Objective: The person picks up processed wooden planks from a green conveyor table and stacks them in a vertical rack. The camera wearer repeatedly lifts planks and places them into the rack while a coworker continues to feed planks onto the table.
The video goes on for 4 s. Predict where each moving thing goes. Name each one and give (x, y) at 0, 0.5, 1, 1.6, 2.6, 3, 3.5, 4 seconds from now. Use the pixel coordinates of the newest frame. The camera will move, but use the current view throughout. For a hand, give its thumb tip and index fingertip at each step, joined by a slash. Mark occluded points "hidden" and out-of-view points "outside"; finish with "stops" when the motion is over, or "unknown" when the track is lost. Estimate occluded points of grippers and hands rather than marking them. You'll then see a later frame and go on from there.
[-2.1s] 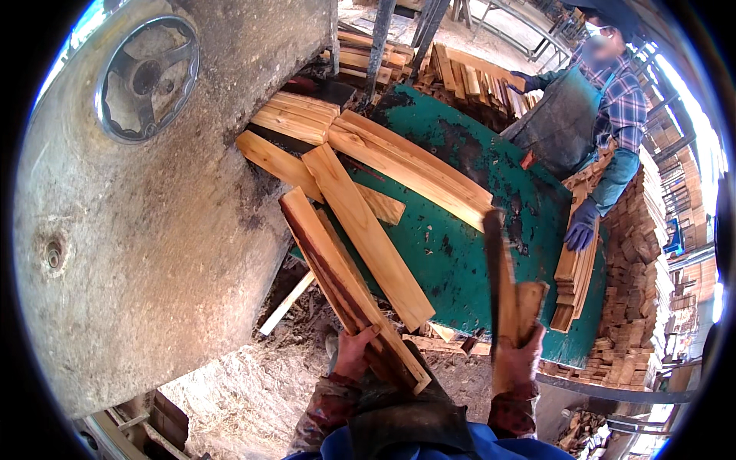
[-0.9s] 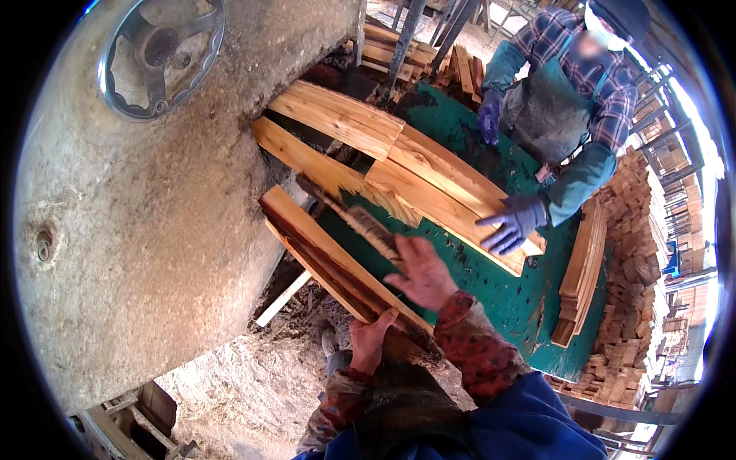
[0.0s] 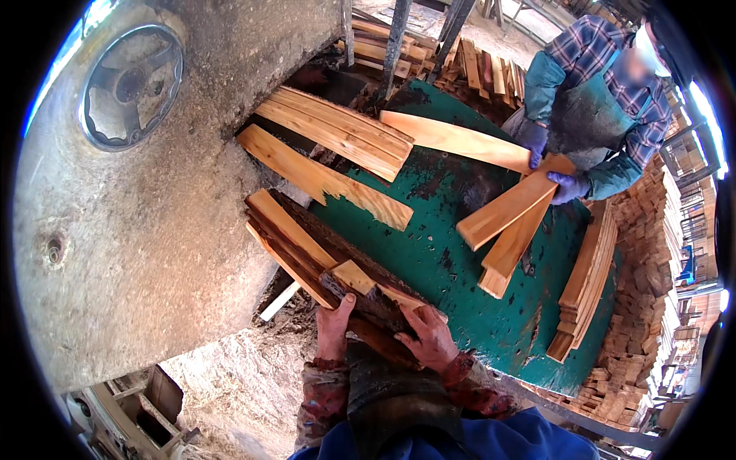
bundle of bark-edged wood offcuts: (333, 279) (328, 274) (313, 251) (324, 260) (324, 263) (326, 267) (323, 263) (321, 262)
pale plank with jagged edge: (325, 182) (325, 182) (321, 180) (320, 172) (325, 182) (349, 192) (387, 265) (391, 261)
left hand: (352, 294)/(347, 288) (361, 294)/(350, 281) (370, 298)/(364, 288) (371, 298)/(363, 287) (367, 295)/(357, 284) stops
right hand: (399, 335)/(404, 306) (370, 312)/(369, 286) (310, 195)/(305, 169) (380, 211)/(379, 206) (342, 211)/(353, 179) (364, 210)/(377, 198) (414, 285)/(420, 281) (415, 272)/(419, 265)

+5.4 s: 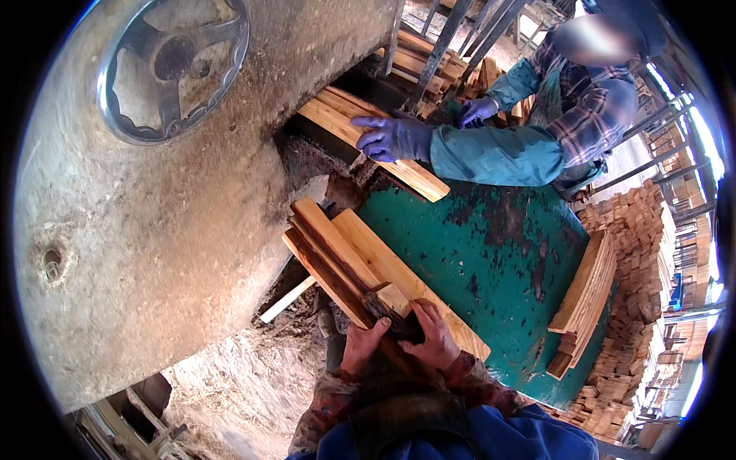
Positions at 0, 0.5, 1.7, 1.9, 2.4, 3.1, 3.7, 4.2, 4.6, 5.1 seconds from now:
long and short dark bark offcuts: (391, 304) (395, 285) (356, 255) (356, 254) (353, 252) (345, 253) stops
left hand: (388, 318)/(381, 306) (391, 318)/(377, 302) (375, 302)/(370, 297) (379, 298)/(372, 294) (375, 298)/(365, 294) (365, 299)/(354, 293) (368, 299)/(357, 292) stops
right hand: (403, 341)/(413, 302) (409, 318)/(415, 281) (385, 314)/(383, 286) stops

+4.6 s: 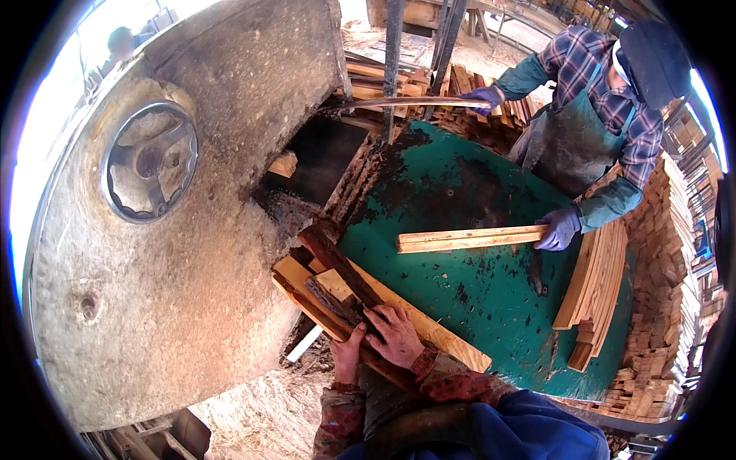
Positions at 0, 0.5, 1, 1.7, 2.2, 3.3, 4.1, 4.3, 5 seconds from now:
bundle of bark-edged wood offcuts: (342, 305) (342, 304) (342, 303) (338, 306) (337, 303) (358, 317) (359, 318) (355, 318) (360, 322)
thick plank with bark edge: hidden hidden hidden hidden hidden (342, 174) (358, 172) (391, 181) (468, 217)

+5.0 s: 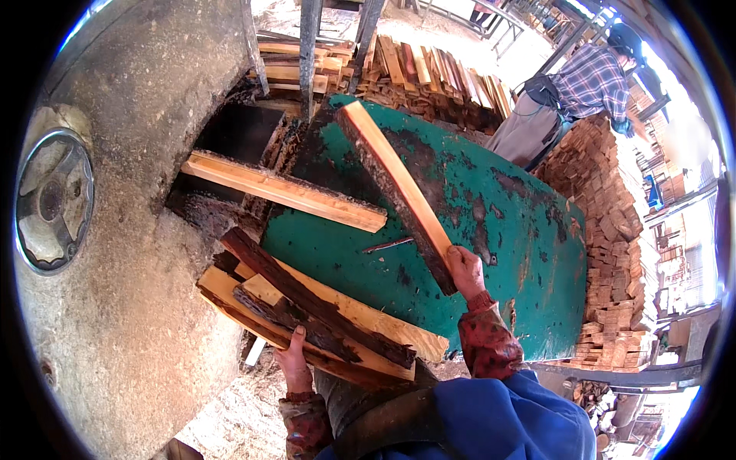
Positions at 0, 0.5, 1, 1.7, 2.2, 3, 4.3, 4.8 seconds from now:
bundle of bark-edged wood offcuts: (301, 322) (297, 324) (297, 325) (288, 314) (289, 313) (294, 316) (306, 326) (306, 322)
thick plank with bark edge: (399, 193) (326, 270) (302, 315) (288, 305) (290, 304) (302, 312) (312, 318) (310, 315)
thin bark-backed slab: hidden hidden hidden hidden (225, 157) (242, 156) (249, 153) (338, 162)
right hand: (450, 249)/(448, 250) (420, 307)/(416, 310) (398, 341)/(400, 332) (355, 351)/(348, 315) (354, 344)/(349, 315) (248, 146)/(261, 142) (287, 167)/(292, 161) (385, 198)/(387, 182)

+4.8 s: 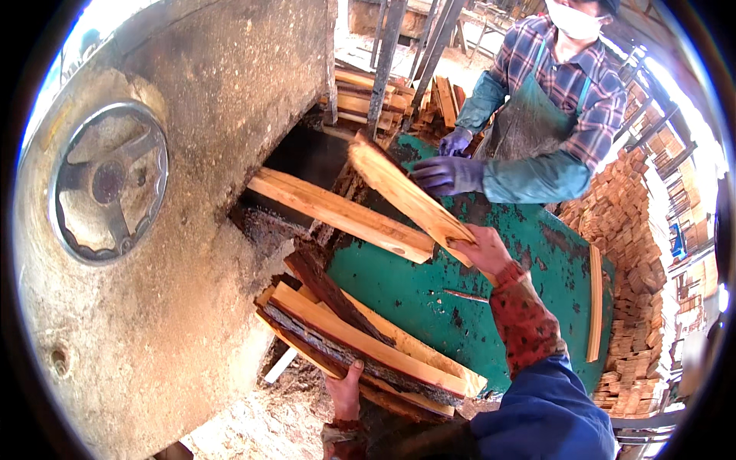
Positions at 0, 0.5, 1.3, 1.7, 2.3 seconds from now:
thin bark-backed slab: (416, 205) (392, 306) (369, 311) (363, 312) (365, 305)
left hand: (360, 361)/(339, 349) (357, 359)/(345, 353) (357, 359)/(345, 354) (362, 359)/(349, 351) (367, 361)/(356, 356)
right hand: (453, 245)/(455, 229) (453, 360)/(459, 328) (437, 345)/(433, 324) (435, 337)/(427, 318) (420, 317)/(415, 303)

